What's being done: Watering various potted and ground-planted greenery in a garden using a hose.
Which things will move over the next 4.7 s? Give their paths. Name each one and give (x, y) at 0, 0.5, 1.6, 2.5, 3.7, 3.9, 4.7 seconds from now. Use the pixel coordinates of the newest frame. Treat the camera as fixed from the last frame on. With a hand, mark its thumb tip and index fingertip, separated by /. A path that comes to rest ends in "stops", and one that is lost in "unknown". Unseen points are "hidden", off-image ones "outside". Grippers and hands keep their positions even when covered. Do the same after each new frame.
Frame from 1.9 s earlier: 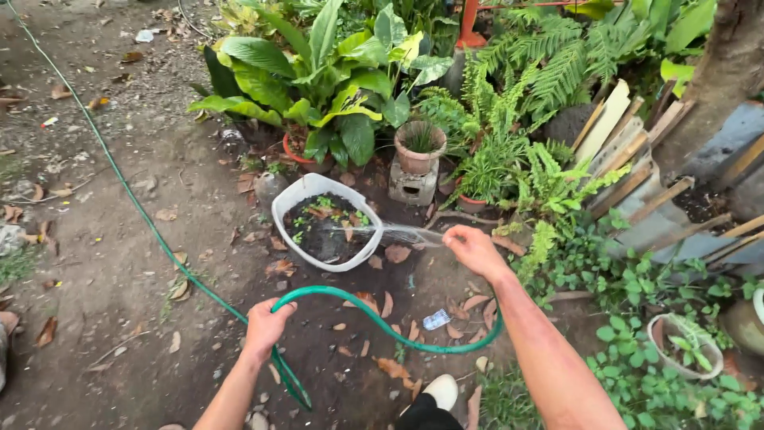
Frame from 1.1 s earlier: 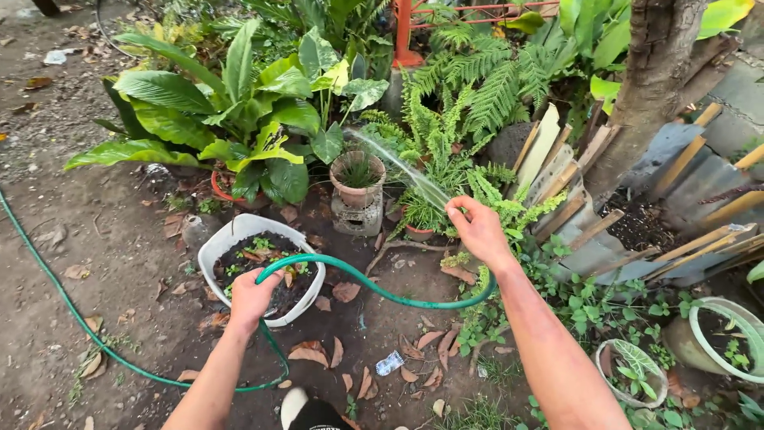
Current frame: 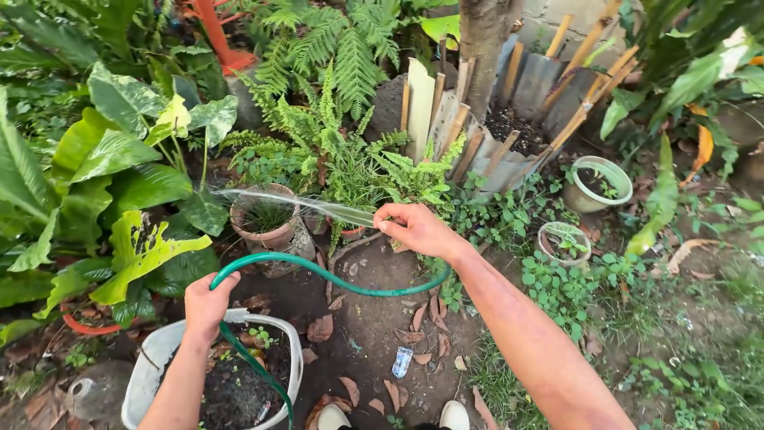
green garden hose: (335, 281) (326, 281) (336, 300) (339, 298) (338, 301) (344, 303) (343, 307)
left hand: (237, 275)/(236, 281) (230, 278)/(230, 283) (230, 337)/(232, 344) (233, 332)/(236, 341) (236, 331)/(239, 340) (242, 332)/(245, 338) (248, 331)/(248, 339)
right hand: (379, 226)/(377, 227) (371, 222)/(369, 223) (366, 198)/(365, 200) (361, 205)/(362, 207) (360, 207)/(360, 210) (371, 201)/(371, 203) (372, 217)/(373, 219)

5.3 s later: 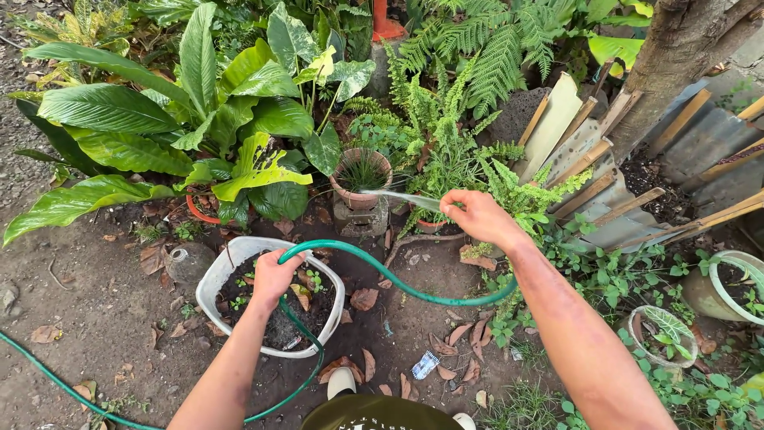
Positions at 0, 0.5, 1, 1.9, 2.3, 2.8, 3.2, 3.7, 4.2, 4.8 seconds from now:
left hand: (303, 255)/(303, 260) (297, 255)/(296, 264) (299, 257)/(298, 266) (295, 260)/(293, 270) (283, 257)/(284, 268) (285, 253)/(285, 261) stops
right hand: (443, 209)/(442, 210) (452, 200)/(450, 206) (458, 204)/(457, 207) (446, 206)/(446, 207) (455, 181)/(451, 181) (464, 173)/(464, 169) (465, 173)/(464, 170) (475, 169)/(473, 165) stops

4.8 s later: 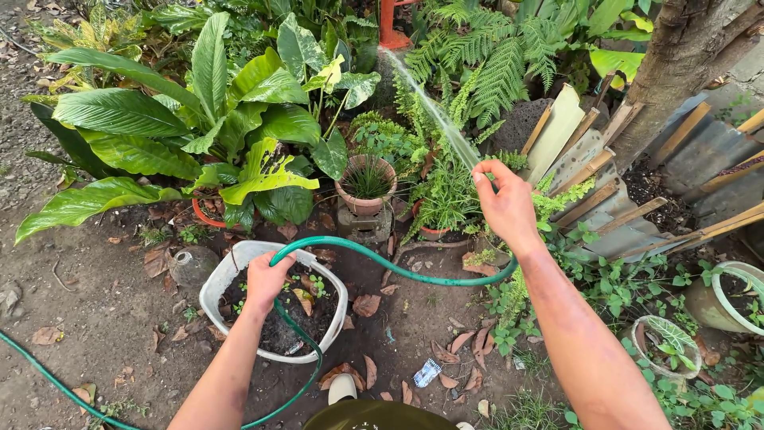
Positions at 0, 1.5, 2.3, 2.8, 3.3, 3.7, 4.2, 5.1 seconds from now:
left hand: (293, 255)/(292, 265) (302, 254)/(302, 259) (296, 259)/(297, 266) (298, 260)/(298, 268) (303, 258)/(304, 262) (307, 256)/(307, 260) (318, 252)/(314, 260) (314, 249)/(309, 260)
right hand: (478, 175)/(476, 171) (481, 180)/(477, 176) (476, 186)/(478, 180) (493, 200)/(496, 197) (497, 213)/(501, 209) (524, 223)/(527, 221) (534, 235)/(537, 233) (531, 231)/(535, 230)

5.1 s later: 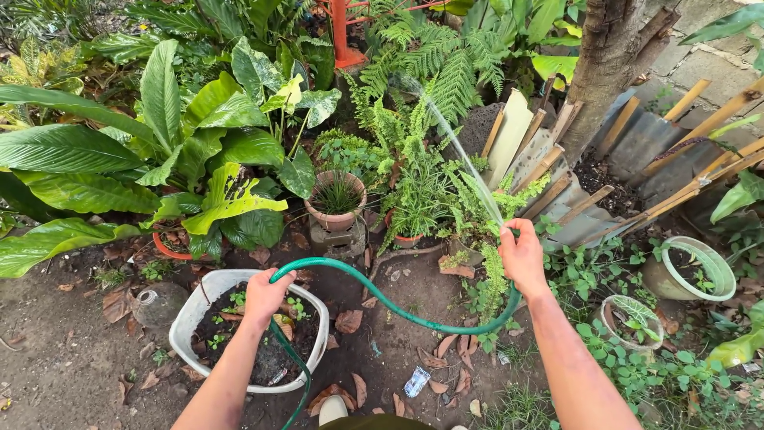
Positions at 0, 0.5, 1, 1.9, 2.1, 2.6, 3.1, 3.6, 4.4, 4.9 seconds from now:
left hand: (294, 273)/(290, 284) (294, 275)/(290, 285) (290, 274)/(287, 286) (294, 276)/(292, 284) (298, 274)/(296, 282) (297, 275)/(294, 284) (291, 276)/(291, 284) (309, 266)/(306, 278) (318, 262)/(311, 274) (302, 259)/(297, 269)
right hand: (502, 229)/(506, 228) (506, 226)/(509, 225) (499, 221)/(504, 219) (497, 234)/(500, 233) (497, 239)/(501, 239) (492, 241)/(494, 240) (488, 236)/(491, 236) (521, 246)/(524, 245) (526, 260)/(531, 260) (502, 270)/(506, 270)

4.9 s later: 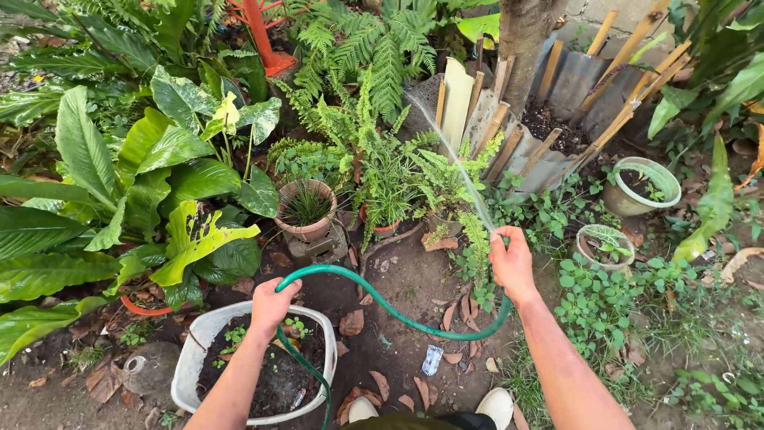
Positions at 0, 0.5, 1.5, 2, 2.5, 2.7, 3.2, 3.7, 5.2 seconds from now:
right hand: (492, 236)/(496, 235) (499, 231)/(503, 228) (495, 204)/(500, 203) (508, 200)/(512, 198) (499, 209)/(504, 207) (491, 217)/(497, 215) (483, 231)/(487, 230) stops

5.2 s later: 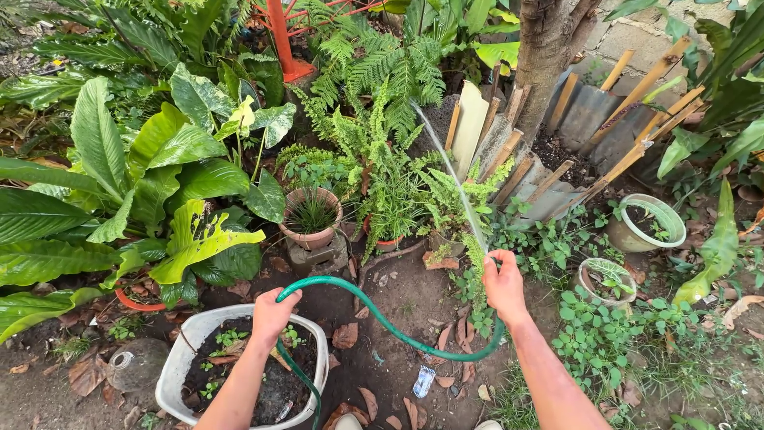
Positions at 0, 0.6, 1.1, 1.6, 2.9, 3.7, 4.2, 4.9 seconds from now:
green garden hose: (374, 309) (373, 309) (380, 301) (393, 300) (392, 301) (391, 301) (390, 305) (389, 311)
left hand: (299, 292)/(294, 305) (295, 292)/(293, 305) (300, 283)/(295, 298) (315, 276)/(312, 286) (311, 276)/(308, 290) (309, 278)/(307, 288) (310, 279)/(305, 292) (309, 281)/(305, 294)
right hand: (486, 259)/(490, 258) (482, 255)/(486, 253) (505, 246)/(510, 245) (524, 254)/(530, 253) (531, 254)/(537, 252) (529, 252)/(534, 251) (522, 260)/(527, 259) (517, 267)/(522, 266)

